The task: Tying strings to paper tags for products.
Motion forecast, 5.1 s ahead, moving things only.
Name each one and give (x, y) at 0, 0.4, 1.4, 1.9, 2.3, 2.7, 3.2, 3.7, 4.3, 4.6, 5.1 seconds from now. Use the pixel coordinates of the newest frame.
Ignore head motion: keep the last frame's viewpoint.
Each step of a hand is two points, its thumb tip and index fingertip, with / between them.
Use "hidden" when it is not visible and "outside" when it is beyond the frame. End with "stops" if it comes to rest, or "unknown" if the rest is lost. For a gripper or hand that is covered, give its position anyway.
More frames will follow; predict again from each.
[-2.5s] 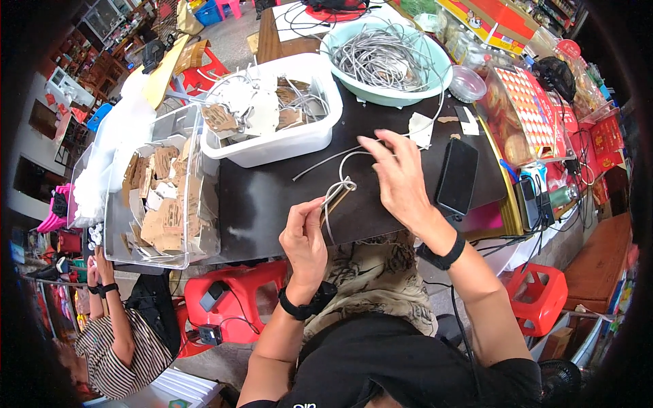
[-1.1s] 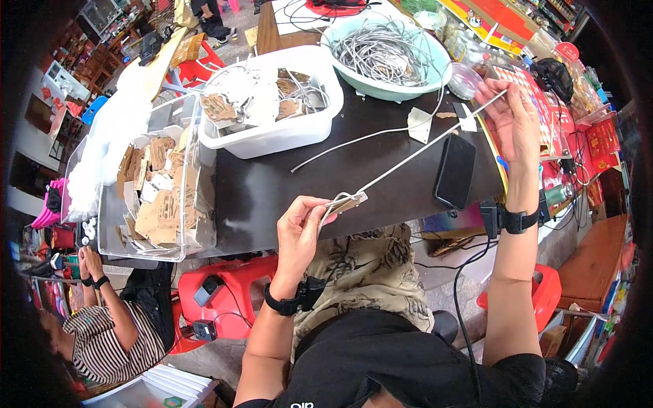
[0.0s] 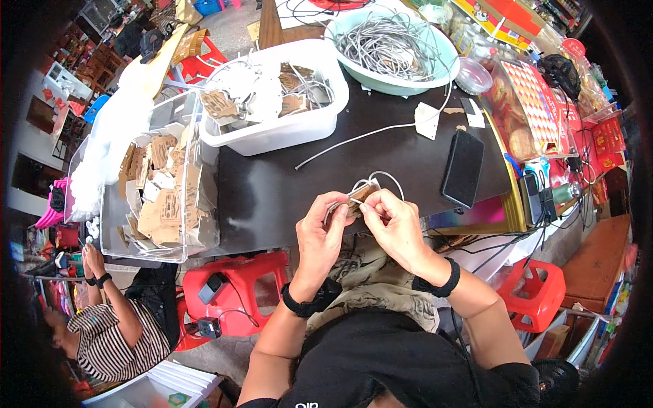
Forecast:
white and brown paper tag: (361, 194) (359, 193) (356, 188) (358, 181) (356, 190) (352, 200) (322, 191) (319, 197) (324, 194) (322, 189) (294, 190)
gray string: (385, 175) (383, 173) (369, 158) (371, 154) (372, 155) (361, 164) (336, 193) (335, 250) (343, 205) (339, 196) (345, 201)
left hand: (346, 206)/(345, 200) (342, 208)/(342, 201) (351, 211)/(353, 203) (357, 213)/(352, 199) (361, 214)/(337, 180) (339, 197)/(345, 193) (316, 189)/(323, 186) (306, 194)/(313, 190) (316, 191)/(323, 187) (311, 188)/(317, 182) (290, 184)/(286, 177)
right hand: (363, 208)/(370, 207) (363, 206)/(369, 209) (369, 197)/(366, 185) (367, 196)/(363, 186) (362, 204)/(361, 200) (362, 221)/(363, 213) (360, 245)/(365, 240) (386, 254)/(370, 247) (354, 204)/(356, 195) (339, 225)/(342, 222) (385, 208)/(384, 211)

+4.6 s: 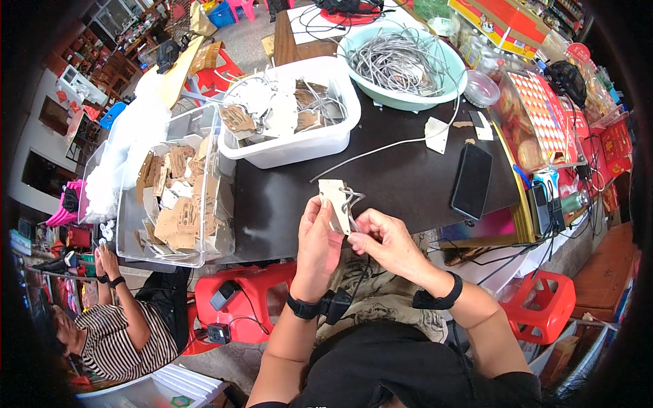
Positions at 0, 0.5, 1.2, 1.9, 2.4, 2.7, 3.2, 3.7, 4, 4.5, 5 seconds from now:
white and brown paper tag: (336, 202) (310, 202) (307, 202) (307, 202) (307, 202) (307, 202) (307, 202) (312, 204) (305, 206) (282, 205) (305, 219)
gray string: (352, 209) (358, 214) (348, 192) (356, 194) (355, 195) (355, 196) (354, 197) (359, 201) (351, 208) (334, 243) (363, 238)
left hand: (326, 200)/(331, 195) (306, 196)/(302, 190) (360, 194)/(371, 193) (353, 194)/(365, 193) (365, 199)/(372, 194) (366, 199)/(374, 197) (366, 201)/(373, 200) (306, 199)/(293, 188) (284, 193)/(284, 194) (264, 186)/(269, 189) (288, 191)/(297, 192)
right hand: (351, 236)/(355, 233) (396, 221)/(395, 224) (392, 195)/(385, 197) (404, 179)/(390, 176) (380, 183)/(373, 178) (378, 183)/(370, 179) (377, 184)/(368, 180) (391, 181)/(385, 181) (428, 209)/(422, 214) (420, 294)/(415, 301) (439, 197)/(432, 203)

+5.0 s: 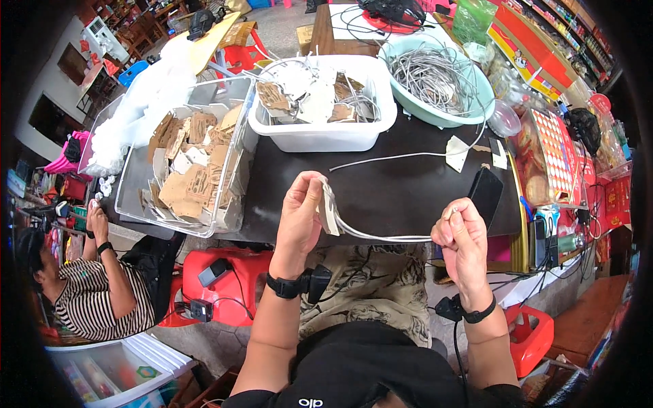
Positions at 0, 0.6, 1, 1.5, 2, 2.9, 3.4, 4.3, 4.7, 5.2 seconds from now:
white and brown paper tag: (328, 208) (321, 201) (340, 205) (358, 214) (384, 211) (392, 210) (388, 205) (398, 225) (390, 225) (390, 225)
gray string: (380, 238) (363, 252) (398, 215) (385, 235) (378, 223) (384, 221) (383, 229) (391, 228) (385, 227) (383, 228)
left hand: (313, 178)/(321, 181) (305, 171)/(310, 176) (330, 179)/(331, 176) (356, 193)/(357, 189) (361, 209)/(374, 203) (365, 206)/(374, 208) (359, 204)/(364, 200) (371, 219)/(374, 218) stops
right hand: (457, 212)/(449, 216) (435, 308)/(425, 312) (473, 188)/(465, 184) (412, 217)/(389, 198) (397, 207)/(396, 199) (381, 266)/(371, 261) (383, 297)/(382, 293) (404, 194)/(401, 188) (397, 217)/(393, 213) (398, 219)/(393, 215)

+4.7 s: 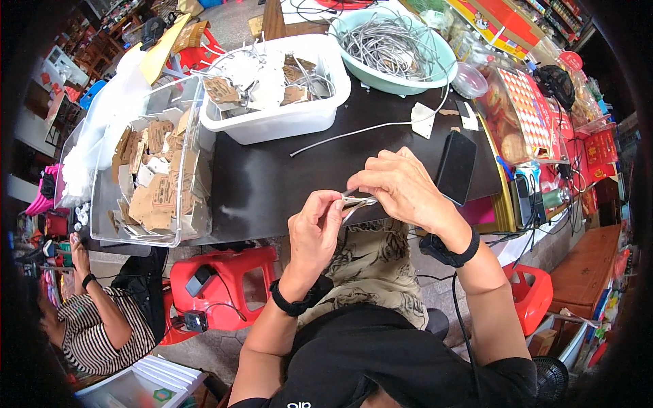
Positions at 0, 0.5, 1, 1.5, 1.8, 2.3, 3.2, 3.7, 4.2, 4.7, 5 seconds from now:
white and brown paper tag: (358, 202) (358, 202) (359, 204) (358, 204) (359, 206) (359, 209) (363, 209) (359, 204) (355, 199) (346, 195) (350, 193)
gray string: (354, 205) (353, 206) (353, 206) (352, 206) (353, 208) (353, 209) (355, 208) (354, 204) (351, 204) (354, 217) (370, 220)
left hand: (339, 202)/(338, 197) (339, 202)/(339, 196) (340, 201)/(342, 197) (340, 200)/(341, 197) (337, 201)/(340, 199) (340, 201)/(341, 200) (341, 202)/(341, 201) (339, 198)/(339, 195) (338, 195)/(342, 192) (343, 188)/(344, 187) (347, 188)/(347, 186)

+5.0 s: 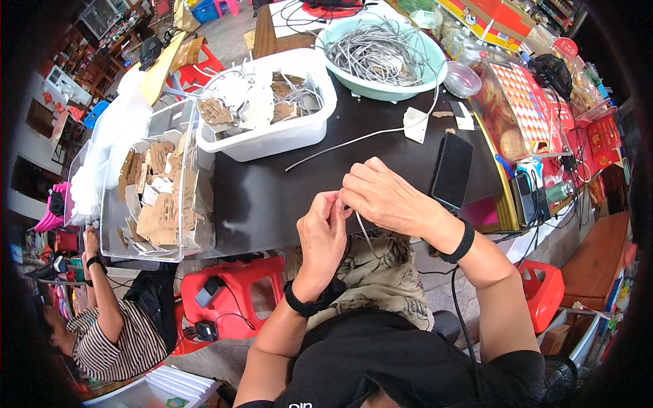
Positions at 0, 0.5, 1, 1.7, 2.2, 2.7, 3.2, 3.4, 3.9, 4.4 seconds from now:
white and brown paper tag: (343, 204) (350, 200) (351, 188) (355, 169) (353, 166) (350, 164) (329, 166) (334, 169) (339, 168) (341, 174)
gray string: (364, 230) (365, 166) (358, 168) (355, 148) (352, 149) (349, 148) (317, 197) (316, 199) (326, 206) (321, 224)
left hand: (340, 199)/(340, 197) (342, 197)/(342, 196) (343, 193)/(343, 191) (345, 189)/(344, 183) (340, 186)/(338, 179) (336, 182)/(335, 177) (306, 176)/(306, 175) (308, 180)/(308, 177) (317, 181)/(317, 178) (316, 181)/(317, 179)
right hand: (356, 209)/(356, 200) (358, 201)/(358, 197) (356, 197)/(360, 194) (355, 191)/(364, 187) (354, 193)/(361, 184) (356, 200)/(361, 193) (348, 270)/(347, 269) (364, 227)/(366, 220) (334, 232)/(342, 228) (335, 275)/(335, 269)

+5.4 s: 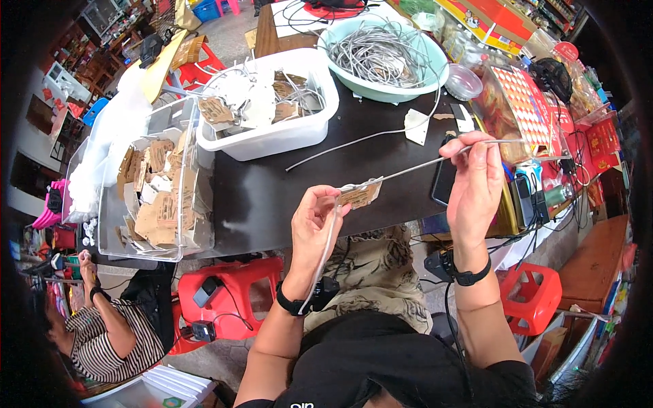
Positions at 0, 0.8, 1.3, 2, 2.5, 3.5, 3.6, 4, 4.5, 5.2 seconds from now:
white and brown paper tag: (360, 194) (357, 194) (359, 188) (352, 198) (355, 178) (299, 179) (313, 180) (283, 179) (271, 184) (271, 184)
gray string: (393, 175) (334, 227) (337, 225) (346, 229) (351, 218) (351, 253) (340, 216) (332, 216) (304, 210) (331, 193)
left hand: (338, 202)/(337, 194) (339, 199)/(334, 193) (344, 201)/(339, 195) (346, 209)/(343, 205) (330, 209)/(316, 189) (298, 183)/(302, 176) (310, 186)/(313, 175) (282, 185)/(282, 175) (355, 207)/(355, 184) (328, 182)/(339, 183)
right hand: (480, 144)/(465, 135) (354, 204)/(355, 205) (354, 201)/(359, 207) (357, 201)/(358, 191) (358, 207)/(359, 201) (413, 218)/(402, 209) (355, 208)/(347, 206) (359, 231)/(351, 239) (364, 207)/(366, 202) (354, 216)/(352, 194)

